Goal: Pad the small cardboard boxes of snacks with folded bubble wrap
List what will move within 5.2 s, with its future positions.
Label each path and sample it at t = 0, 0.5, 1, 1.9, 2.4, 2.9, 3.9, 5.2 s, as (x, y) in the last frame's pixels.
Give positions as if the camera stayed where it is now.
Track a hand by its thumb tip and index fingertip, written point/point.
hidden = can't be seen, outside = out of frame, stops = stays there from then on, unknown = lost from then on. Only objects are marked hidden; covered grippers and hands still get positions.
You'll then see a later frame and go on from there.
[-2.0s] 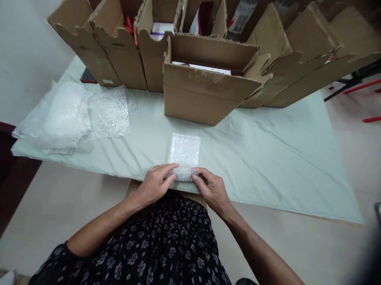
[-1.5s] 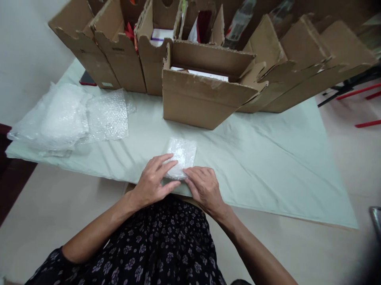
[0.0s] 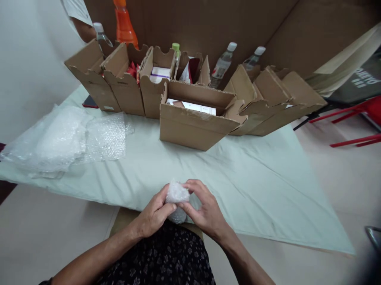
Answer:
bubble wrap sheet: (177, 198) (208, 179) (231, 108) (223, 112) (219, 114) (219, 114) (214, 130) (235, 147)
cardboard box with white carton: (196, 119) (196, 119) (196, 119) (196, 119) (196, 119) (196, 119) (180, 133) (230, 128)
left hand: (175, 205)/(181, 196) (177, 198)/(178, 176) (168, 188)/(173, 182) (168, 187)/(173, 183) (168, 186)/(174, 183) (161, 142)/(155, 122) (153, 157)/(142, 133) (207, 162)/(209, 136)
right hand: (181, 201)/(180, 186) (217, 175)/(217, 164) (228, 108)/(238, 105) (224, 116)/(220, 115) (221, 118)/(219, 121) (243, 132)/(245, 126) (199, 158)/(204, 149) (220, 159)/(226, 156)

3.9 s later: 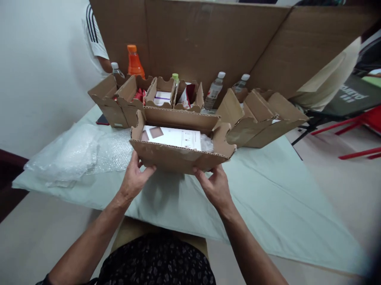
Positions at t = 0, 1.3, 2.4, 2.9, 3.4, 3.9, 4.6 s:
bubble wrap sheet: (207, 143) (230, 158) (224, 120) hidden hidden hidden hidden
cardboard box with white carton: (179, 146) (223, 140) (223, 116) (217, 112) (218, 111) (219, 115) (217, 101)
cardboard box with red and white snack bag: (188, 96) (188, 96) (188, 96) (188, 96) (188, 96) (188, 96) (186, 109)
left hand: (156, 166)/(147, 146) (205, 172)/(205, 149) (207, 148)/(205, 126) (205, 146)/(201, 127) (205, 137)/(200, 121) (203, 145)/(200, 128) (169, 164)/(166, 148)
right hand: (196, 168)/(200, 160) (217, 170)/(223, 167) (214, 145)/(227, 132) (213, 149)/(218, 139) (209, 136)/(221, 129) (213, 144)/(219, 138) (191, 122)/(186, 121)

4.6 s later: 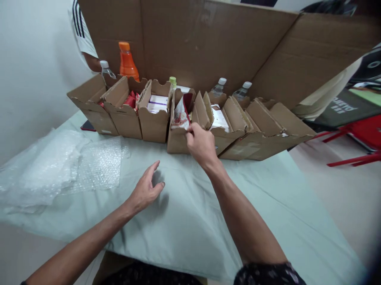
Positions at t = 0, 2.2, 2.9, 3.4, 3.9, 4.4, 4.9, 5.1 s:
cardboard box with red and white snack bag: (183, 123) (199, 158) (213, 156) (218, 149) stops
bubble wrap sheet: (99, 164) (99, 164) (99, 164) (97, 164) (93, 165) (79, 190) (135, 215) (160, 214)
left hand: (162, 183)/(159, 162) (173, 174)/(171, 159) (185, 170)/(183, 150) (109, 185)/(111, 177) (82, 176)/(93, 174) (30, 182)/(45, 181) unknown
right hand: (188, 134)/(183, 132) (233, 157)/(231, 160) (243, 169)/(232, 169) (222, 202)/(221, 200) (152, 197)/(154, 190) (118, 167)/(123, 159) (203, 202)/(203, 202) (211, 187)/(211, 184)

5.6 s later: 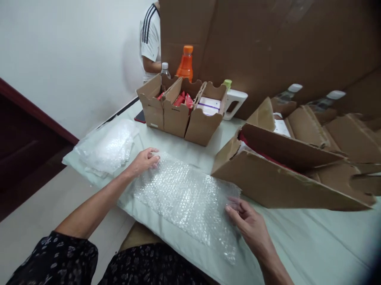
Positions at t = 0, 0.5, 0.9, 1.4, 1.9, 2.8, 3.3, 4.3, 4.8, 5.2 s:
bubble wrap sheet: (188, 202) (174, 172) (169, 167) (160, 150) (159, 153) stops
bubble wrap sheet: (107, 147) (107, 147) (107, 147) (108, 141) (154, 158) (194, 211) (197, 213) (215, 230) (208, 222) (209, 227)
left hand: (160, 159)/(160, 153) (143, 161)/(142, 146) (116, 176)/(118, 165) (98, 152)/(103, 147) (168, 195)/(176, 188) (170, 234)/(176, 219) (181, 236)/(187, 240) (175, 205)/(171, 207) (173, 193)/(172, 185) (170, 193)/(169, 184)
right hand: (227, 206)/(226, 200) (202, 168)/(205, 162) (190, 151)/(190, 149) (173, 149)/(172, 143) (174, 172)/(170, 171) (249, 256)/(248, 232) (224, 267)/(220, 262) (284, 271)/(277, 272) (268, 256)/(268, 263) (267, 260)/(272, 270)

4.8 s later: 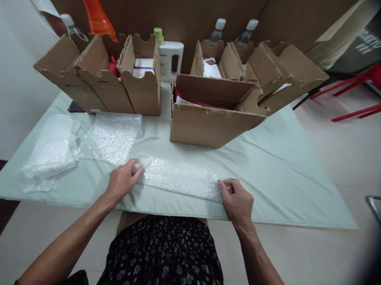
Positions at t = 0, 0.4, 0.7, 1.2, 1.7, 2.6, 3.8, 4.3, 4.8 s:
cardboard box with red and white snack bag: (211, 113) (211, 113) (211, 113) (211, 113) (211, 113) (211, 113) (211, 113) (211, 113) (215, 126)
bubble wrap sheet: (179, 177) (181, 180) (187, 179) (188, 177) (169, 174) (166, 172) (165, 185) (201, 139) (254, 73)
left hand: (139, 169)/(138, 162) (137, 171)/(134, 163) (140, 163)/(140, 156) (185, 197)/(189, 186) (175, 202)/(178, 199) (169, 199)/(171, 194) (167, 184)/(161, 167) (203, 120)/(206, 97) (197, 131)/(205, 131)
right hand: (220, 179)/(223, 183) (221, 182)/(226, 186) (230, 182)/(233, 182) (225, 183)/(234, 169) (180, 161)/(176, 159) (182, 187)/(171, 185) (173, 188)/(173, 163) unknown

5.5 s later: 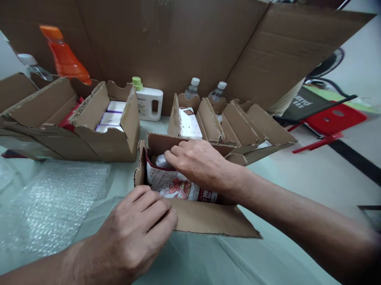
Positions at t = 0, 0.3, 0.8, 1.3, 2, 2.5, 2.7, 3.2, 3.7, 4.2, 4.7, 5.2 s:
cardboard box with red and white snack bag: (190, 186) (192, 184) (199, 179) (198, 176) (182, 183) (175, 169) (186, 171) (159, 197) (141, 188) (142, 178) (148, 161) (157, 132)
bubble wrap sheet: (164, 162) (169, 164) (181, 159) (181, 159) (173, 174) (142, 169) (144, 177) (128, 213) (119, 202) (125, 191) (133, 164) (146, 127)
left hand: (165, 219)/(179, 217) (166, 217)/(181, 218) (181, 195)/(185, 186) (165, 189)/(173, 171) (151, 222)/(145, 196) outside/(100, 222) outside/(81, 225) outside/(97, 272) (123, 261)/(113, 232) (126, 241)/(125, 227) (133, 207)/(129, 190) (144, 167)/(138, 151)
right hand: (177, 158)/(174, 164) (188, 162)/(177, 168) (197, 160)/(192, 155) (205, 160)/(195, 149) (204, 228)/(199, 194) outside/(214, 232) outside/(204, 227) (186, 213)/(176, 179) (165, 181)/(164, 152) (168, 226)/(163, 193) (170, 205)/(167, 176) (155, 193)/(165, 168)

